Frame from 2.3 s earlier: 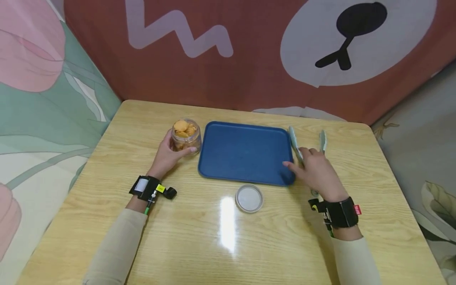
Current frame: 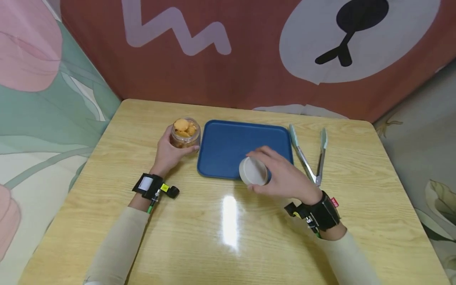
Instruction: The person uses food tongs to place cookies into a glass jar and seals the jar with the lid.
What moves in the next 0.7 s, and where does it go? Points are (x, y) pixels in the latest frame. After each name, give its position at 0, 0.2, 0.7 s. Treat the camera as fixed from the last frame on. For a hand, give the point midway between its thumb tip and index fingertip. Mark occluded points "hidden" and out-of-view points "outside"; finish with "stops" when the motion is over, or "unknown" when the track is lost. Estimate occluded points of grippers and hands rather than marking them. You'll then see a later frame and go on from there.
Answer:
clear jar of cookies: (185, 135) (189, 133) (222, 155)
round white jar lid: (253, 172) (253, 161) (242, 142)
left hand: (192, 135) (196, 134) (233, 154)
right hand: (249, 172) (249, 161) (237, 147)

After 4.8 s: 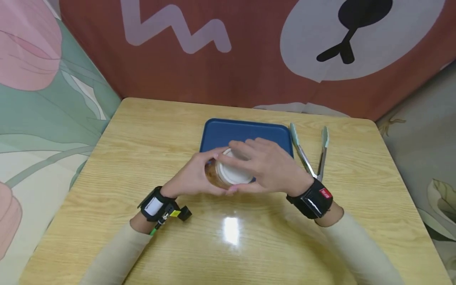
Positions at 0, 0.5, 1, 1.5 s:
clear jar of cookies: (222, 170) (222, 162) (194, 140) (181, 136)
round white jar lid: (235, 167) (234, 153) (196, 129) (178, 125)
left hand: (235, 170) (233, 162) (202, 137) (185, 131)
right hand: (224, 173) (230, 145) (246, 139) (253, 148)

